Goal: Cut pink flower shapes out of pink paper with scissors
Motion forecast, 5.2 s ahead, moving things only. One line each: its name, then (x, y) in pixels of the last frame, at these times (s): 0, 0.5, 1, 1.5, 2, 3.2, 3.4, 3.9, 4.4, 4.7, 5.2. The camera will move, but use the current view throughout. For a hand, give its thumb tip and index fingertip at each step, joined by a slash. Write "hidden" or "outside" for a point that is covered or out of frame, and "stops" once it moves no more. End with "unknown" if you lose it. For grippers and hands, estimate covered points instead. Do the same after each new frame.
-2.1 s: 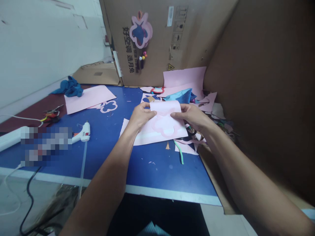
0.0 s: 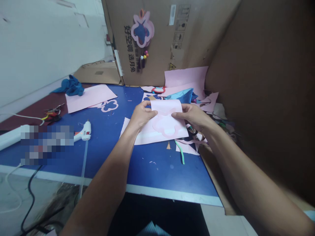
pink paper with flower template: (162, 122) (162, 122) (162, 122) (161, 122) (161, 122) (144, 114) (142, 112) (139, 111) stops
large black scissors: (192, 132) (192, 132) (192, 132) (192, 132) (192, 132) (192, 132) (192, 132) (178, 124) (181, 119) (187, 115) (179, 152)
left hand: (158, 113)/(156, 106) (158, 113)/(156, 105) (158, 113)/(156, 105) (158, 113)/(155, 106) (158, 113)/(156, 105) (139, 103)/(134, 97) (136, 101)/(130, 96) (132, 100)/(126, 96) (130, 100)/(124, 98) (131, 99)/(125, 97) (134, 100)/(127, 96)
right hand: (171, 116)/(170, 111) (171, 116)/(170, 111) (171, 116)/(170, 111) (171, 117)/(169, 111) (171, 116)/(169, 111) (179, 108)/(181, 109) (184, 110)/(185, 110) (176, 130)/(176, 119) (181, 122)/(182, 111) (189, 118)/(191, 107) (191, 161)/(180, 144)

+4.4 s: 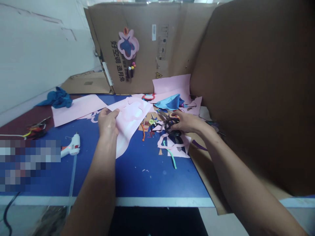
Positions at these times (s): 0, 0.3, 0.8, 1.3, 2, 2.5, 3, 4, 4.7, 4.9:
pink paper with flower template: (128, 120) (128, 120) (129, 120) (140, 127) (143, 131) (143, 132) (141, 131) (138, 129) (141, 129) (142, 129)
large black scissors: (170, 125) (175, 120) (170, 158) (170, 161) stops
large pink paper sheets: (165, 95) (165, 95) (165, 95) (165, 95) (165, 95) (165, 95) (164, 95) (177, 92) (169, 102) (169, 102)
left hand: (120, 110)/(114, 108) (120, 109)/(114, 108) (124, 110)/(117, 107) (138, 117)/(134, 109) (140, 120)/(137, 113) (140, 119)/(136, 113) (139, 119)/(136, 112) (133, 118)/(131, 111) (138, 118)/(134, 110) (140, 117)/(136, 110)
right hand: (171, 128)/(171, 116) (178, 123)/(179, 112) (182, 166)/(170, 149) (179, 154)/(172, 147) (177, 102)/(174, 105) (173, 100)/(174, 96) (170, 97)/(170, 97) (187, 103)/(182, 103) (166, 119)/(167, 120) (162, 121)/(163, 120)

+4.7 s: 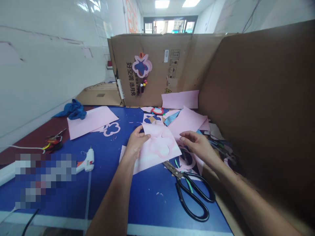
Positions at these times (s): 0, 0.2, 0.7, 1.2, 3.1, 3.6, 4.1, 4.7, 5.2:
pink paper with flower template: (155, 147) (158, 147) (160, 150) (160, 151) (143, 139) (139, 157) stops
small pink paper sheet: (180, 100) (180, 100) (180, 100) (180, 100) (180, 100) (179, 98) (178, 97) (177, 80) (176, 110)
left hand: (153, 136)/(148, 125) (155, 136)/(149, 126) (159, 137)/(152, 126) (159, 137)/(152, 126) (139, 132)/(133, 122) (142, 134)/(142, 126) (142, 133)/(142, 126) (145, 132)/(145, 126) (137, 122)/(137, 120)
right hand: (181, 138)/(180, 137) (178, 141)/(177, 138) (176, 145)/(176, 143) (175, 145)/(178, 146) (193, 101)/(195, 101) unknown

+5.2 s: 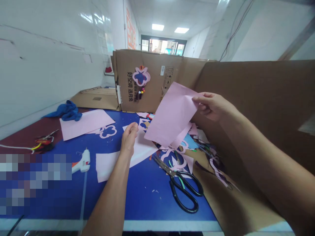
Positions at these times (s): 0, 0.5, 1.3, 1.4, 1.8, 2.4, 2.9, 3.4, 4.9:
large pink paper sheets: (180, 138) (180, 138) (180, 138) (180, 138) (179, 130) (178, 129) (190, 109) (196, 109) (211, 128)
small pink paper sheet: (171, 115) (162, 140) (135, 126) (132, 127) (135, 130) (141, 131) (146, 134) (145, 131) (143, 121)
left hand: (136, 124)/(136, 123) (157, 136)/(157, 136) (129, 128)/(130, 124) (127, 129)/(128, 124) (131, 130)/(132, 126) (135, 131)/(136, 128) (140, 133)/(140, 129) (142, 133)/(139, 128) (135, 117)/(130, 110)
right hand: (192, 100)/(199, 99) (173, 118)/(177, 117) (190, 135)/(190, 134) (194, 134)/(193, 133) (187, 138)/(188, 135) (186, 123)/(186, 124) (195, 105)/(194, 101) (198, 104)/(198, 95) (208, 117)/(203, 112)

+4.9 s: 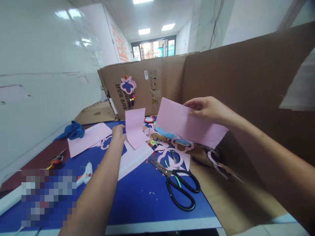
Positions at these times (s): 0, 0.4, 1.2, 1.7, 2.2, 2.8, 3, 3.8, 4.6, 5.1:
large black scissors: (174, 178) (174, 178) (174, 178) (174, 178) (174, 178) (174, 178) (173, 181) (203, 168) hidden hidden
large pink paper sheets: (190, 124) (180, 130) (152, 128) (154, 136) (124, 127) (118, 129) (119, 130) (121, 132) (122, 133) (122, 135)
small pink paper sheet: (135, 128) (128, 136) stops
left hand: (127, 125)/(122, 120) (161, 136)/(166, 124) (147, 138)/(147, 135) (151, 143)/(151, 138) (127, 135)/(124, 130) (121, 136)/(118, 131) (122, 136)/(119, 132) (124, 137)/(121, 132) stops
right hand: (190, 113)/(184, 109) (173, 123)/(167, 126) (170, 130)/(170, 128) (167, 139)/(169, 139) (171, 141)/(170, 139) (179, 171)/(176, 165) (183, 187)/(175, 172) (212, 174)/(210, 163) (153, 138)/(156, 136) (160, 128)/(162, 129)

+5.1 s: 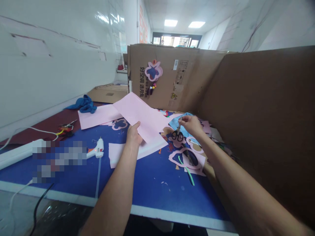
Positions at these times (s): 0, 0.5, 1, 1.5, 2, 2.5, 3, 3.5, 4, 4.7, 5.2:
large pink paper sheets: (141, 117) (148, 118) (163, 133) (174, 144) stops
small black-handled scissors: (178, 133) (192, 130) (198, 132) (183, 144) (168, 134) (166, 131) (169, 133) (171, 133) (183, 128) (183, 129) (181, 131)
left hand: (141, 122)/(137, 116) (145, 124)/(142, 117) (156, 132)/(153, 127) (187, 143)/(185, 142) (171, 130)/(168, 132) (166, 125)/(162, 128) (172, 128)/(168, 130) (175, 129)/(170, 132) (175, 128)/(173, 128) (176, 134)/(183, 132) (174, 134)/(177, 137)
right hand: (179, 121)/(179, 123) (202, 118)/(202, 120) (208, 118)/(206, 121) (182, 131)/(181, 135) (173, 141)/(171, 135) (184, 129)/(183, 134) (183, 130)/(182, 132) (173, 137)/(174, 130) (179, 131)/(179, 129) (179, 131)/(178, 130) (176, 133)/(176, 132)

